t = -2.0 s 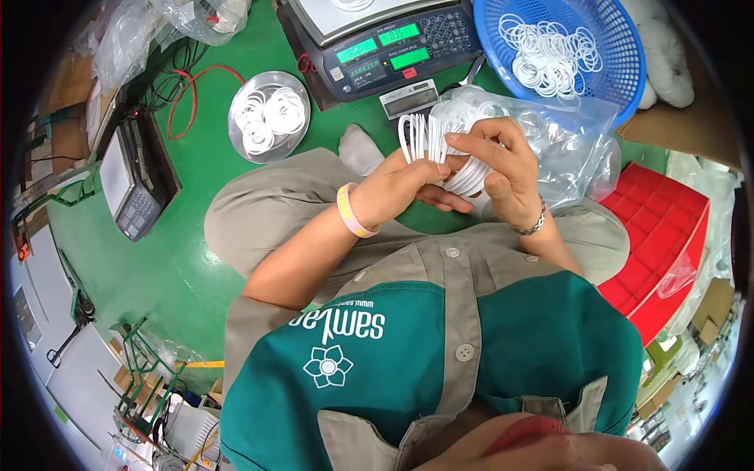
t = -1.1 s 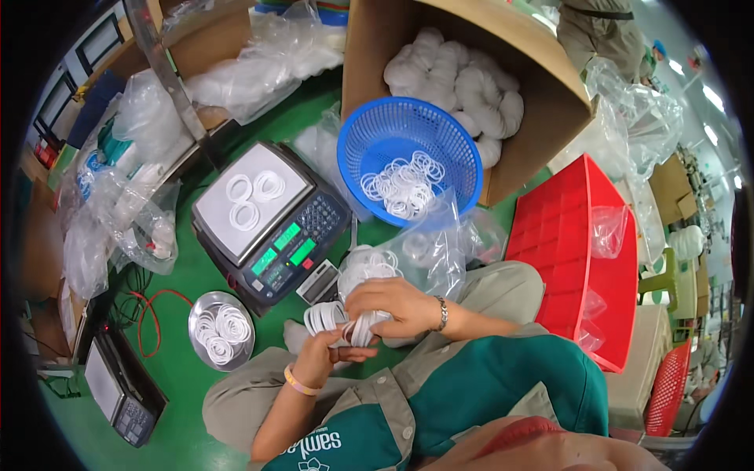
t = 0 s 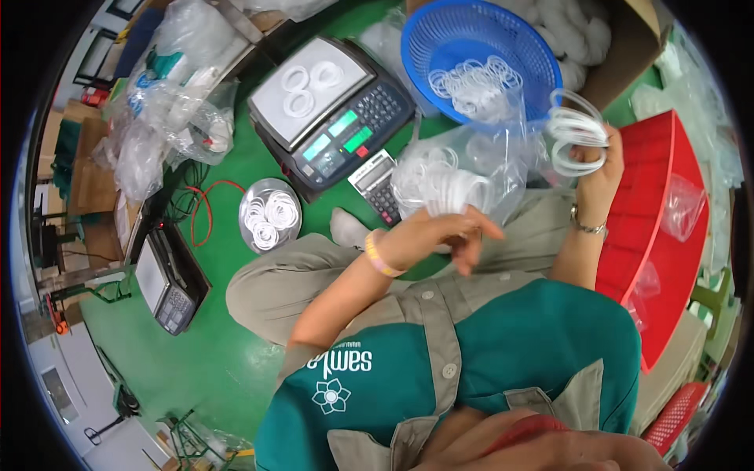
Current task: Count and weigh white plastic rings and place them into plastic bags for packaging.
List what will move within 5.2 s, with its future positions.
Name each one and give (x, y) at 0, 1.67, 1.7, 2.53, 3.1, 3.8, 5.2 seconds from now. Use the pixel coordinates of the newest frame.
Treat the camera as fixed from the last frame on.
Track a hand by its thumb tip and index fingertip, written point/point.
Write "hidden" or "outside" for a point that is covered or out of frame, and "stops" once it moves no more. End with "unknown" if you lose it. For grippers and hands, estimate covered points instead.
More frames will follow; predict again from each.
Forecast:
first bundle of white plastic rings: (576, 133) (421, 198) (420, 196) (414, 187) (368, 179) (367, 185) (381, 188)
left hand: (467, 212)/(489, 234) (436, 223)/(438, 217) (434, 221)/(438, 216) (424, 205)/(440, 202) (389, 191)/(393, 179) (403, 195)/(415, 189) (410, 205)/(422, 198)
right hand: (584, 136)/(584, 126) (430, 184)/(406, 165) (430, 183)/(406, 164) (430, 170)/(414, 159) (416, 176)/(390, 158) (434, 167)/(408, 157) (428, 193)/(408, 171)

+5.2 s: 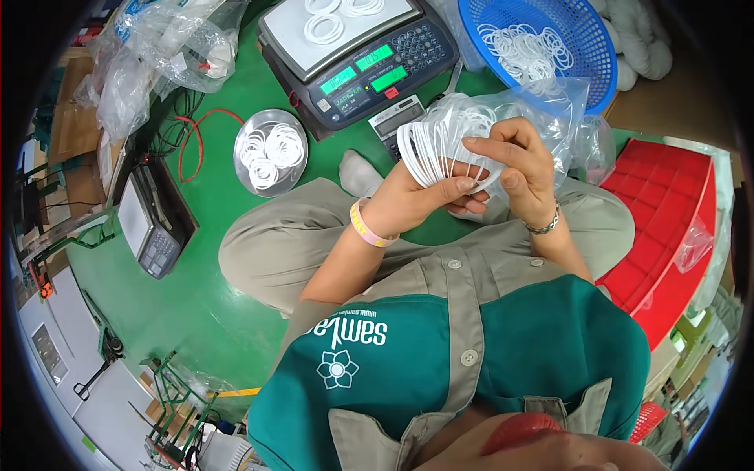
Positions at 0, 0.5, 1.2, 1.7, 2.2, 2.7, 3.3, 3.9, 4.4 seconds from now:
first bundle of white plastic rings: (436, 153) (439, 160) (442, 162) (444, 164) (445, 165) (447, 168) (448, 172) stops
left hand: (467, 181)/(478, 173) (469, 187)/(479, 173) (461, 178)/(480, 178) (464, 182)/(481, 189) (464, 185)/(482, 192) (463, 193)/(481, 198) (462, 196)/(480, 202) (464, 199)/(479, 206) (467, 198)/(479, 208)
right hand: (500, 179)/(474, 141) (485, 193)/(458, 153) (486, 203)/(463, 159) (489, 193)/(465, 152) (494, 191)/(466, 148) (486, 189)/(462, 153) (481, 194)/(463, 162) (478, 200)/(458, 164) (474, 203)/(452, 168)

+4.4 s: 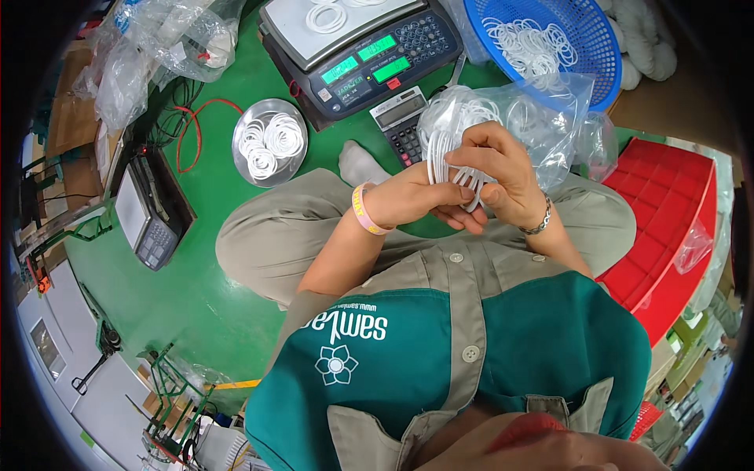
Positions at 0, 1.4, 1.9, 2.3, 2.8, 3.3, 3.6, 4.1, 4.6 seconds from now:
first bundle of white plastic rings: (451, 167) (454, 173) (448, 152) outside outside hidden hidden hidden hidden
clear plastic bag of white rings: (512, 121) (512, 121) (512, 121) (512, 121) (512, 121) (512, 121) (504, 136) (509, 136) (499, 130)
left hand: (470, 191)/(482, 201) (469, 194)/(482, 203) (447, 193)/(468, 204) (358, 98)/(367, 83) (373, 103)/(382, 89) (409, 113)/(409, 93) (520, 205)/(525, 170) (521, 213)/(533, 181) (515, 205)/(527, 173)
right hand: (478, 196)/(456, 159) (472, 199)/(451, 165) (473, 166)/(436, 120) outside outside outside/(538, 0) (537, 142)/(531, 145) (477, 138)/(469, 116) (463, 107)/(449, 101)

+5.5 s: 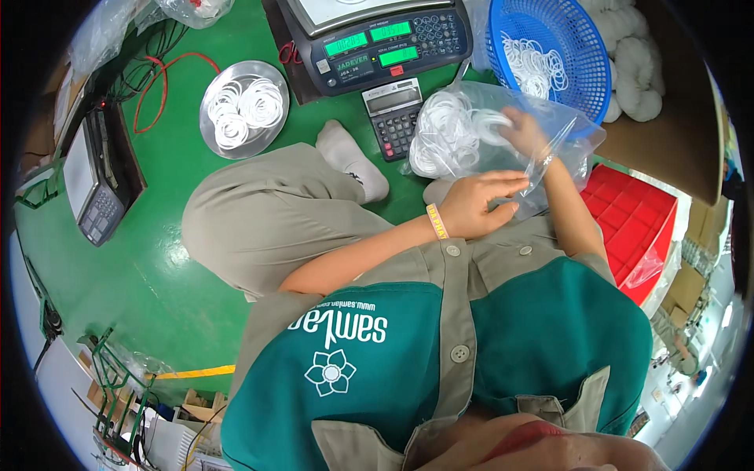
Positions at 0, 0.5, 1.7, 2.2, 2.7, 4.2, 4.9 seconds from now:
second bundle of white plastic rings: (490, 126) (463, 118) (543, 130) (532, 139) (440, 137) (472, 189) (458, 161)
left hand: (512, 207)/(526, 186) (509, 207)/(526, 185) (549, 150)/(543, 143) (546, 164)/(544, 156) (474, 162)/(473, 157) (479, 213)/(479, 214) (480, 195)/(480, 187)
right hand: (497, 134)/(494, 115) (464, 127)/(463, 112) (565, 155)/(571, 128) (552, 171)/(559, 146) (483, 176)/(481, 145) (453, 176)/(442, 151) (460, 160)/(452, 121)

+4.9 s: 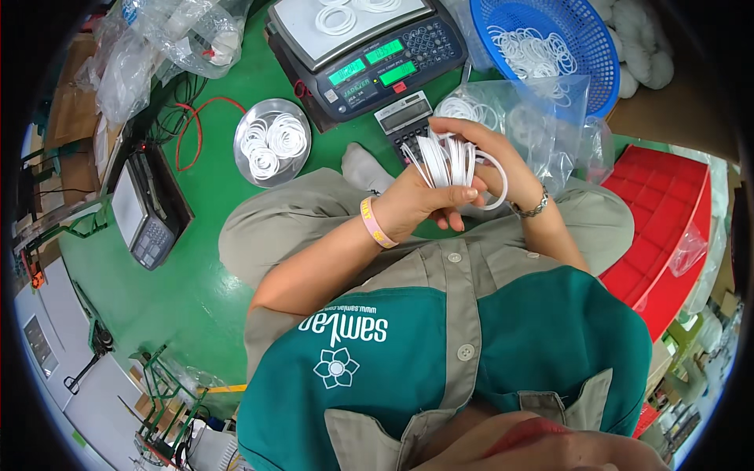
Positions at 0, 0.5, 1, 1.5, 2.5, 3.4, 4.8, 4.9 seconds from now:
second bundle of white plastic rings: (450, 162) (434, 153) (450, 181) (468, 174) (443, 165) (444, 154) (415, 141) (417, 142)
left hand: (473, 192)/(479, 184) (460, 167)/(471, 165) (478, 213)/(485, 204) (459, 192)/(478, 193) (469, 187)/(470, 184) (467, 183)/(471, 176) (451, 162)/(454, 153) (453, 166)/(456, 155)
right hand: (455, 162)/(438, 126) (475, 147)/(446, 127) (444, 176)/(421, 143) (461, 164)/(438, 128) (446, 161)/(440, 123) (462, 151)/(450, 105) (479, 143)/(484, 133) (478, 144)/(475, 128)

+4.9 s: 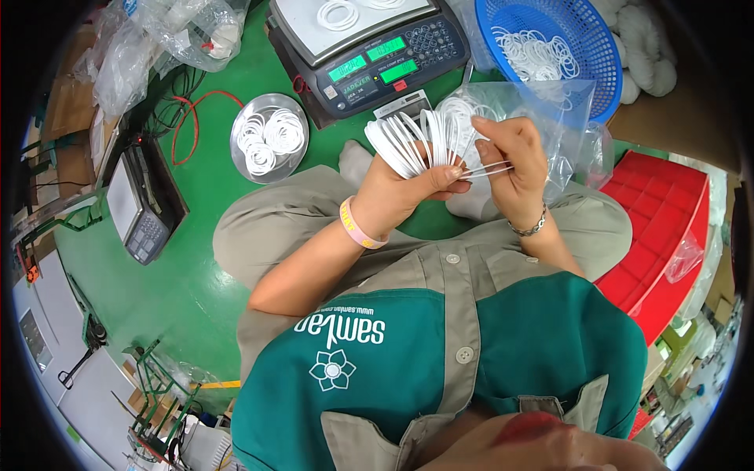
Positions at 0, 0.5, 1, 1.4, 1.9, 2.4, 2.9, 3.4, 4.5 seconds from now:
left hand: (454, 168)/(457, 157) (453, 165)/(458, 156) (447, 157)/(454, 152) (447, 157)/(453, 152) (449, 162)/(456, 158) (448, 160)/(457, 160) (448, 159)/(457, 160) (445, 158)/(458, 157) (438, 152)/(451, 150)
right hand: (480, 147)/(478, 130) (481, 150)/(470, 131) (485, 154)/(475, 136) (473, 150)/(472, 136) (471, 153)/(472, 130) (468, 157)/(459, 132) (469, 154)/(467, 129) (468, 155)/(468, 133) (465, 161)/(461, 134)

